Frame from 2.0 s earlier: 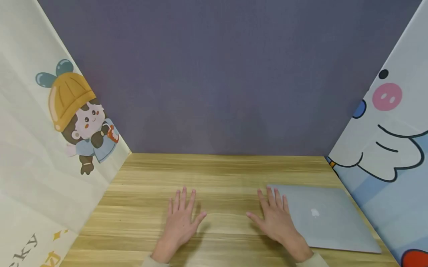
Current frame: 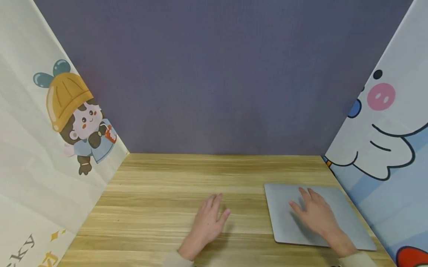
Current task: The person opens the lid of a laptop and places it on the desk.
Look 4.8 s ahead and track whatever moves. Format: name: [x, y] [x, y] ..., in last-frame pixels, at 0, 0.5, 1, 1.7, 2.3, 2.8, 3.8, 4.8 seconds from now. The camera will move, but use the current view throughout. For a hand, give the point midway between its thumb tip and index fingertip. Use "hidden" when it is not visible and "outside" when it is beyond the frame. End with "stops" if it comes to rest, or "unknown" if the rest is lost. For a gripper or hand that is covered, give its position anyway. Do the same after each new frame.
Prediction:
left hand: [227, 203] [233, 202] [240, 204] unknown
right hand: [299, 197] [308, 195] [315, 193] [325, 192] [335, 194] [339, 199] [341, 202] [341, 205]

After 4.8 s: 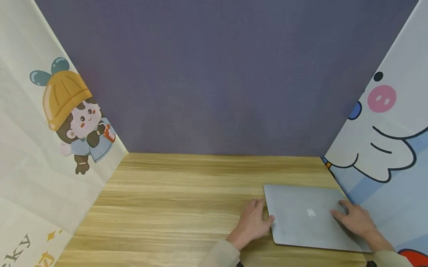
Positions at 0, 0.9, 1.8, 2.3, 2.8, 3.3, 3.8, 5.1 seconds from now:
silver laptop: [313, 215] [313, 216] [313, 215] [306, 217] [299, 216] [291, 215] [284, 207] [264, 207]
left hand: [272, 208] [281, 209] [280, 213] [275, 213] [267, 212] [260, 210] [255, 204] [234, 203]
right hand: [342, 207] [341, 208] [343, 212] [337, 213] [329, 213] [322, 214] [314, 205] [293, 205]

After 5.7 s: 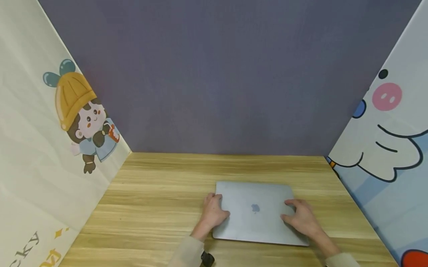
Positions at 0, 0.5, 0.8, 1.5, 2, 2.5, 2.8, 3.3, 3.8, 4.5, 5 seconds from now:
silver laptop: [257, 211] [250, 212] [246, 212] [235, 210] [231, 209] [228, 211] [229, 211] [228, 211] [227, 215] [227, 215] [224, 218]
left hand: [226, 207] [220, 208] [216, 208] [206, 207] [201, 207] [199, 207] [200, 208] [199, 210] [200, 217] [190, 228] [190, 226]
right hand: [287, 212] [281, 212] [277, 211] [266, 210] [262, 210] [259, 210] [260, 211] [257, 218] [254, 230] [247, 247] [248, 245]

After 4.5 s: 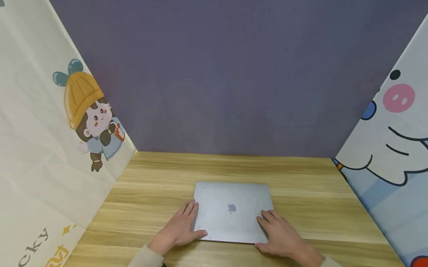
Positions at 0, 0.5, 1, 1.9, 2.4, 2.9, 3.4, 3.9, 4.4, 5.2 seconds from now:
right hand: [259, 234] [260, 232] [260, 231] [262, 230] [261, 229] [261, 229] [262, 227] [263, 224] [265, 222] [265, 205]

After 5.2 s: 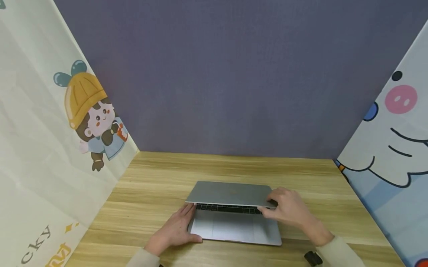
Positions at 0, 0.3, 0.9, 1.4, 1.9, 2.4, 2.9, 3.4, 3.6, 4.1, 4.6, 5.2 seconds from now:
silver laptop: [234, 209] [234, 209] [235, 207] [235, 204] [234, 201] [234, 199] [234, 196] [235, 194] [236, 192] stops
right hand: [265, 209] [267, 201] [267, 186] [265, 175] [263, 167] [262, 162] [260, 154] [259, 148] [260, 145] [257, 141] stops

